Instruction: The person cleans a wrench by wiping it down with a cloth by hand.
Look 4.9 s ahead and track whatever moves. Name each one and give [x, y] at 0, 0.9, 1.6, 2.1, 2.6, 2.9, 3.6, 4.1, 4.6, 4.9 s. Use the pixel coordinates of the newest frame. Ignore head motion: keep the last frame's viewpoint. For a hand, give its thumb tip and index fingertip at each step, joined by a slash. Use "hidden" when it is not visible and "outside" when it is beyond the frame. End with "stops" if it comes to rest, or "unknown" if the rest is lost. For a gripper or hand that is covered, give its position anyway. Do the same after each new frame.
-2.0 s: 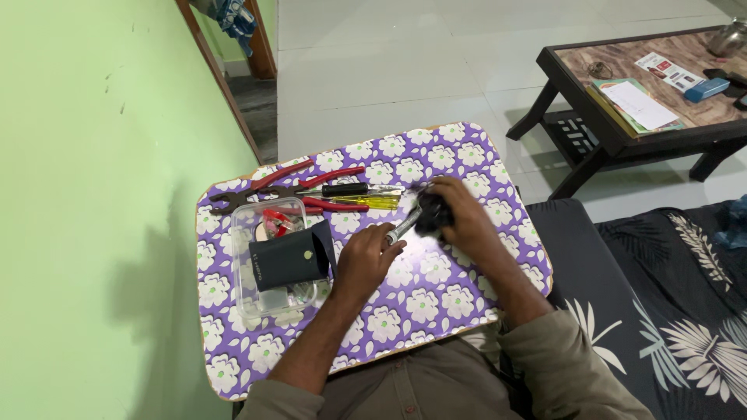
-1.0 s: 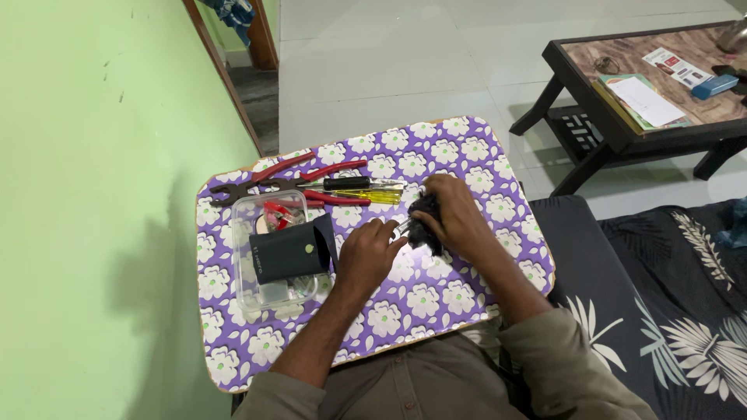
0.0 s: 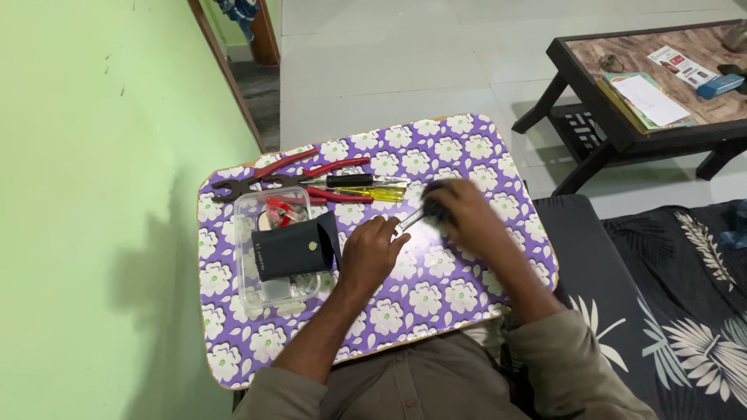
black cloth: [437, 203] [413, 232] [445, 226] [407, 225] [416, 232] [424, 225] [443, 206] [423, 230] [415, 236] [416, 236]
silver wrench: [410, 220] [397, 230] [410, 220] [407, 222] [404, 224] [402, 225] [411, 221] [401, 225] stops
right hand: [433, 223]/[430, 197] [421, 247]/[403, 221] [456, 223]/[446, 194] [420, 241]/[401, 205] [439, 242]/[407, 220] [436, 228]/[414, 210] [445, 209]/[435, 188] [426, 233]/[418, 211] [427, 239]/[404, 219] [426, 237]/[405, 220]

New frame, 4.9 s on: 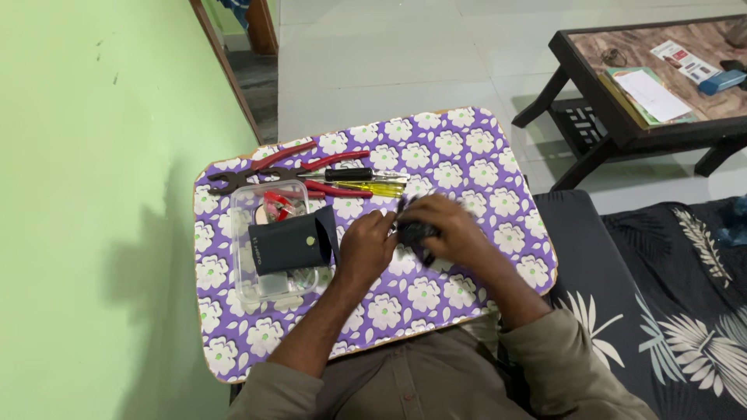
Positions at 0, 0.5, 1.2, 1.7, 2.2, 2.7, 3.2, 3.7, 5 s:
black cloth: [416, 233] [427, 224] [416, 243] [449, 241] [417, 220] [447, 202] [435, 206] [415, 237] [450, 206]
right hand: [425, 234]/[404, 218] [431, 224]/[417, 209] [423, 243]/[415, 223] [458, 231]/[448, 221] [423, 236]/[401, 214] [461, 206]/[441, 185] [441, 216]/[432, 196] [418, 241]/[409, 221] [449, 204]/[446, 186]

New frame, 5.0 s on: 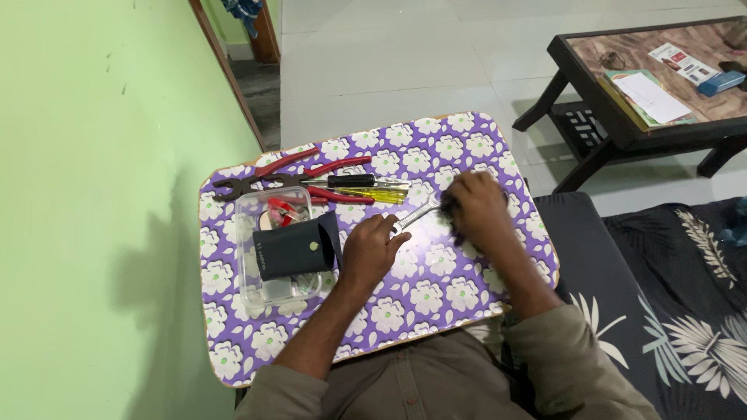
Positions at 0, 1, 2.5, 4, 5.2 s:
black cloth: [452, 208] [429, 238] [436, 242] [414, 237] [452, 232]
silver wrench: [414, 216] [402, 226] [407, 221] [393, 229] [413, 219]
right hand: [451, 206]/[448, 188] [430, 235]/[419, 212] [434, 236]/[424, 224] [416, 240]/[407, 224] [458, 220]/[453, 204]

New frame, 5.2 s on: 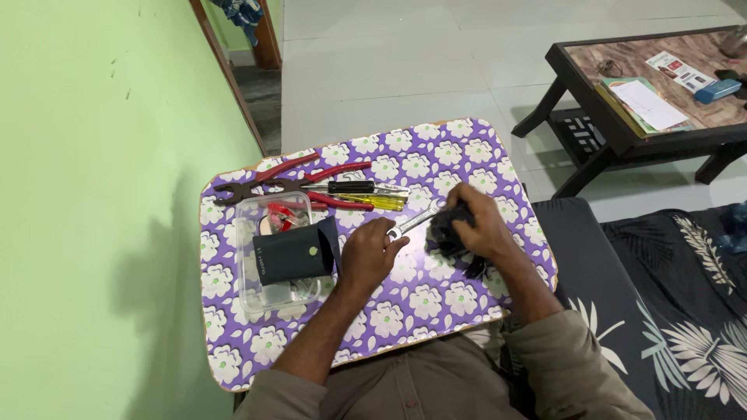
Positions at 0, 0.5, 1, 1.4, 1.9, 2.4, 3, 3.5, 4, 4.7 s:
black cloth: [452, 234] [440, 205] [442, 206] [463, 199] [463, 199] [439, 213] [425, 215] [416, 233] [439, 210] [434, 216]
silver wrench: [413, 222] [402, 226] [406, 223] [395, 229] [396, 230] [404, 223] [398, 230] [395, 231] [409, 223] [406, 224]
yellow screwdriver: [379, 202] [379, 202] [379, 202] [379, 202] [370, 187] [374, 198] stops
right hand: [458, 223]/[453, 207] [425, 234]/[416, 213] [424, 228]/[427, 207] [397, 215]/[398, 169] [391, 193]/[376, 175] [419, 191]/[420, 169] [440, 219]/[437, 198] [429, 238]/[413, 221] [452, 218]/[432, 198] [449, 226]/[424, 204]

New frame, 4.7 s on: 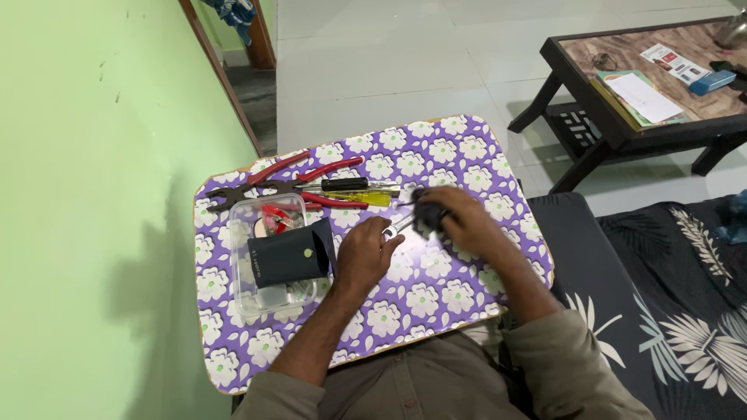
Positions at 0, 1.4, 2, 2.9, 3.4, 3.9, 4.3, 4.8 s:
black cloth: [430, 216] [417, 236] [431, 203] [414, 224] [423, 217] [425, 220] [412, 234] [408, 226]
silver wrench: [402, 224] [393, 232] [400, 226] [389, 234] [399, 229] [400, 228] [397, 225] [387, 236]
right hand: [445, 225]/[419, 204] [438, 242]/[415, 219] [444, 214]/[431, 189] [441, 230]/[423, 215] [438, 230]/[425, 219] [440, 223]/[433, 212] [430, 235]/[419, 223] [431, 240]/[412, 223]

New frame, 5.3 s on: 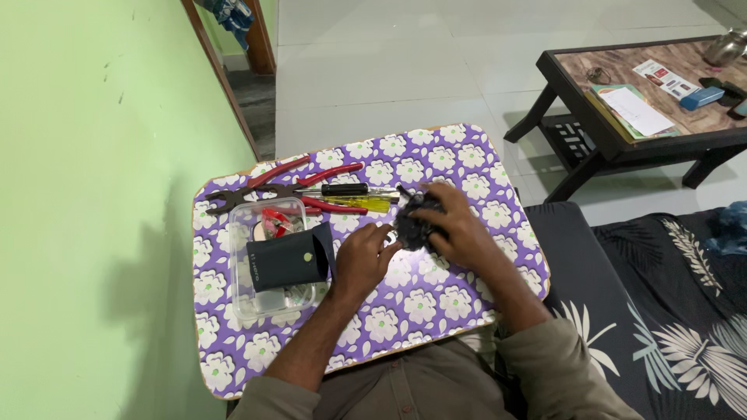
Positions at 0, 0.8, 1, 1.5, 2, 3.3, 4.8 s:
black cloth: [417, 223] [432, 209] [406, 233] [429, 210] [407, 230] [441, 212] [430, 209]
silver wrench: [392, 234] [406, 227] [387, 235] [404, 228] [389, 235] [407, 227] [406, 224]
right hand: [432, 237]/[413, 215] [445, 221]/[435, 203] [421, 247]/[408, 227] [444, 221]/[434, 202] [423, 244]/[411, 227] [439, 231]/[429, 210] [426, 223]/[419, 211]

